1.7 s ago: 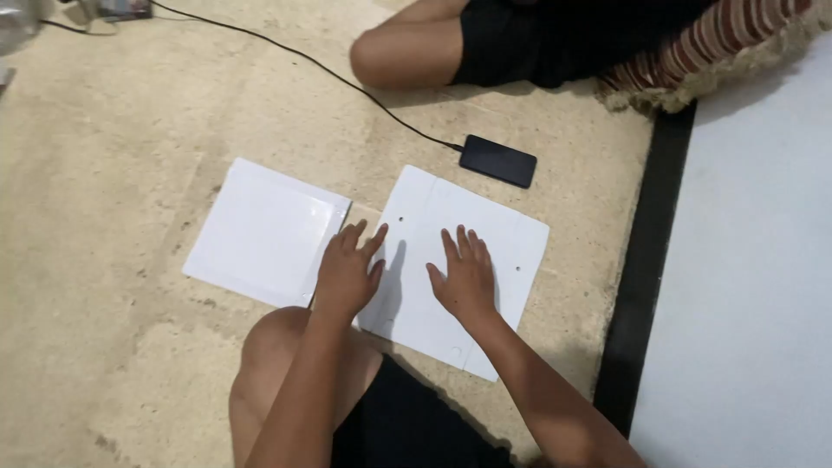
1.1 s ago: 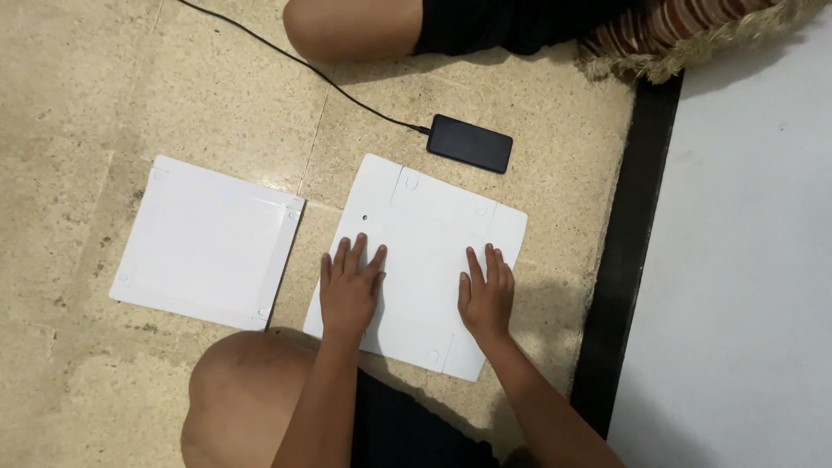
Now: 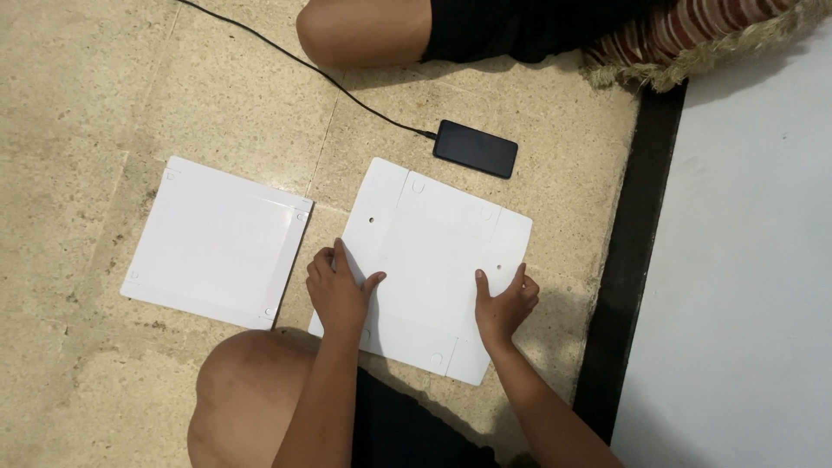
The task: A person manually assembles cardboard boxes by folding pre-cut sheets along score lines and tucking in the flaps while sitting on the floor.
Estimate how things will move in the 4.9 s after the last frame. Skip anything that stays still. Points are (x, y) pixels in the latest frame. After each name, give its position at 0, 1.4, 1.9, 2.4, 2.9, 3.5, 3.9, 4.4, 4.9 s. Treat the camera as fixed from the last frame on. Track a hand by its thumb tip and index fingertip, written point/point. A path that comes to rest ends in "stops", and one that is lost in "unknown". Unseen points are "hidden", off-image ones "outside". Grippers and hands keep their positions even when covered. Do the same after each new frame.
white and grey pre-cut cardboard box sheet: (422, 269) (432, 285) (429, 278) (423, 249) (275, 239) outside outside outside outside
left hand: (387, 273)/(339, 244) (352, 289)/(349, 278) (355, 284)/(347, 270) (344, 275)/(339, 265) (168, 327)/(167, 314) outside outside outside outside
right hand: (480, 271)/(523, 266) (474, 282)/(515, 275) (477, 280)/(512, 271) (496, 264)/(501, 262) (391, 217)/(398, 208) outside outside/(10, 450) outside outside

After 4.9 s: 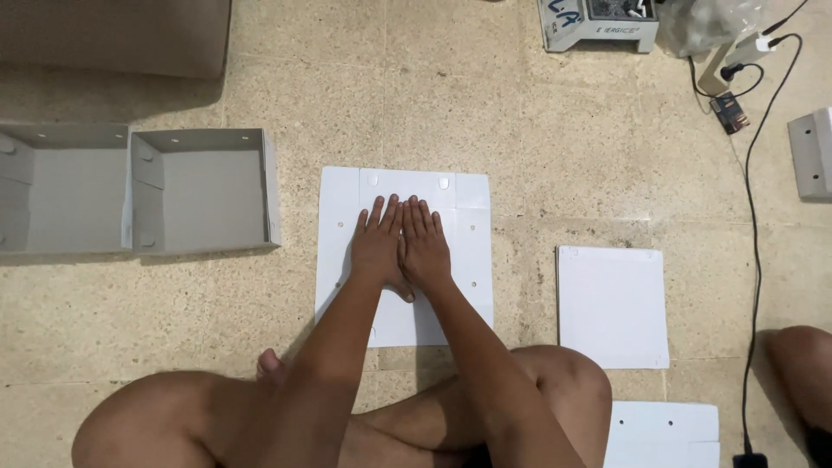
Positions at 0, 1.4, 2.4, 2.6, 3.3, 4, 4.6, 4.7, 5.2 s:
white and grey pre-cut cardboard box sheet: (406, 256) (407, 270) (411, 269) (412, 276) (578, 276) (445, 260) (431, 270) stops
left hand: (411, 291)/(403, 207) (369, 368)/(380, 326) (378, 357)/(387, 321) (378, 365)/(387, 327) (380, 356)/(380, 316) (357, 296)/(360, 298) (342, 309)/(334, 302) (362, 314)/(327, 289) (392, 333)/(376, 286)
right hand: (400, 236)/(404, 205) (468, 320)/(488, 303) (474, 311)/(503, 288) (483, 312)/(498, 291) (620, 321)/(632, 262) (358, 299)/(384, 269) (455, 309)/(477, 265) (467, 307)/(490, 269) (460, 293)/(481, 264)

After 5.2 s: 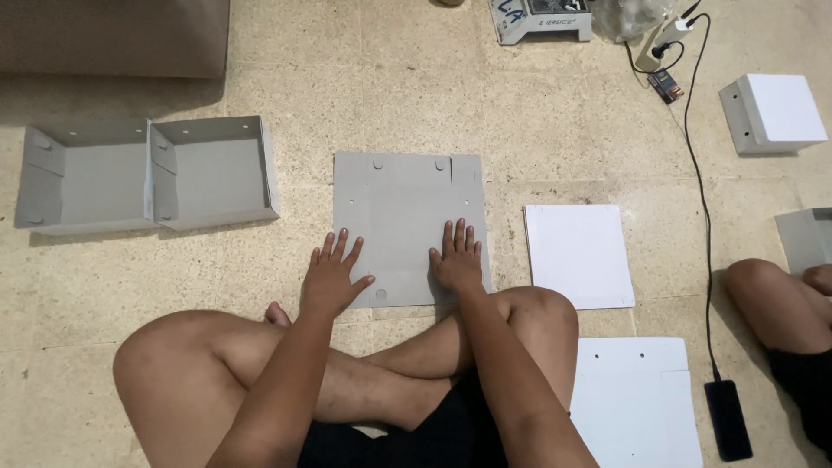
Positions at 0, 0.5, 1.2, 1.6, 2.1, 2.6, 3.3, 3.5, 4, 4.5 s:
white and grey pre-cut cardboard box sheet: (410, 230) (410, 230) (402, 232) (398, 229) (392, 229) (375, 229) stops
left hand: (375, 275)/(360, 242) (374, 275)/(361, 242) (377, 281)/(353, 243) (375, 281)/(347, 240) (374, 280)/(346, 240) (392, 299)/(388, 251) (400, 303)/(408, 278) stops
right hand: (433, 247)/(450, 225) (434, 247)/(451, 224) (450, 250)/(483, 239) (452, 242)/(483, 226) (417, 256)/(416, 250) (417, 268)/(412, 246) (422, 287)/(421, 258) (424, 307)/(424, 277) (426, 303)/(425, 270) (425, 303)/(426, 265)

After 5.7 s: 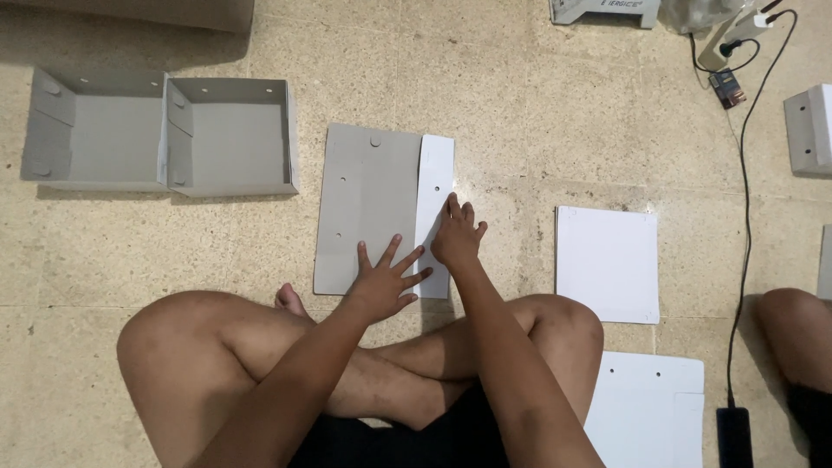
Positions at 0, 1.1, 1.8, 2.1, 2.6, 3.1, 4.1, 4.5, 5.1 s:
white and grey pre-cut cardboard box sheet: (393, 213) (391, 211) (396, 214) (396, 214) (399, 217) (397, 219) (398, 220) (409, 221) (408, 220)
right hand: (445, 239)/(449, 202) (446, 196)/(450, 162) (449, 295)/(450, 264) (445, 289)/(449, 262) (435, 279)/(439, 246) (429, 277)/(436, 247) stops

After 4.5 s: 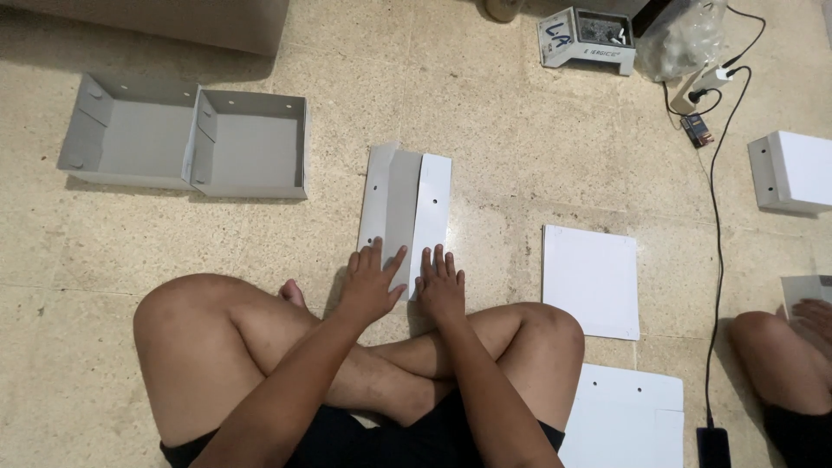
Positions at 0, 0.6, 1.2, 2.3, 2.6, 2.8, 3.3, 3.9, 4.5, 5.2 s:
left hand: (404, 285)/(402, 249) (396, 324)/(376, 279) (401, 320)/(378, 263) (401, 313)/(388, 269) (401, 304)/(388, 261) (371, 282)/(362, 249) (401, 311)/(389, 266) (412, 300)/(382, 257) (412, 296)/(380, 253) (429, 300)/(388, 266)
right hand: (420, 278)/(427, 251) (418, 278)/(426, 250) (418, 278)/(418, 253) (357, 264)/(366, 250) (355, 265)/(363, 247) (355, 264)/(363, 245) (348, 249)/(358, 225) (361, 219)/(368, 195) (364, 185)/(371, 161) (352, 261)/(364, 235)

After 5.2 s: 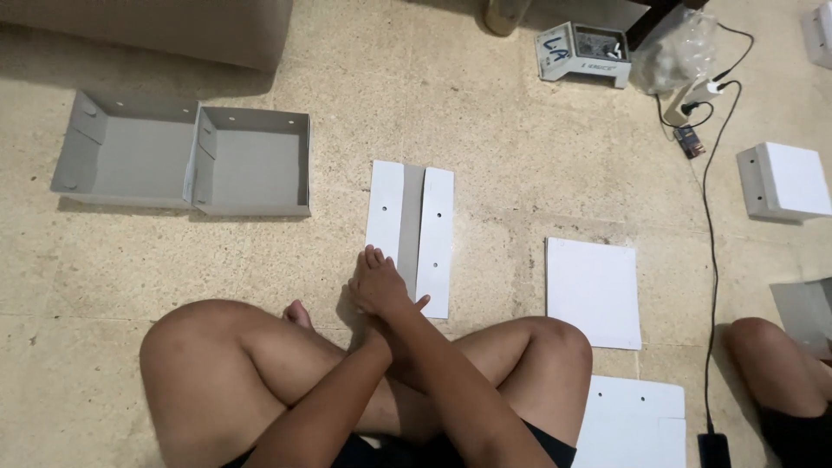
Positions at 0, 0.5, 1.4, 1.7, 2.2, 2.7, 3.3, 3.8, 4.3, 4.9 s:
white and grey pre-cut cardboard box sheet: (410, 238) (407, 243) (408, 238) (408, 239) (411, 240) (412, 244) (413, 245) (415, 242) (415, 242) (430, 233)
left hand: (433, 321)/(390, 287) (423, 342)/(424, 296) (422, 323)/(425, 292) (422, 322)/(425, 291) (425, 324)/(428, 291) (425, 331)/(428, 295) (420, 325)/(418, 290) (399, 306)/(396, 282) (362, 292)/(359, 270) (374, 284)/(324, 272)
right hand: (354, 282)/(364, 255) (437, 299)/(435, 268) (438, 264)/(442, 237) (439, 233)/(440, 208) (441, 254)/(443, 219) (439, 322)/(442, 287) (431, 321)/(433, 280) (426, 306)/(420, 285) (457, 297)/(461, 280) (461, 301)/(457, 273)

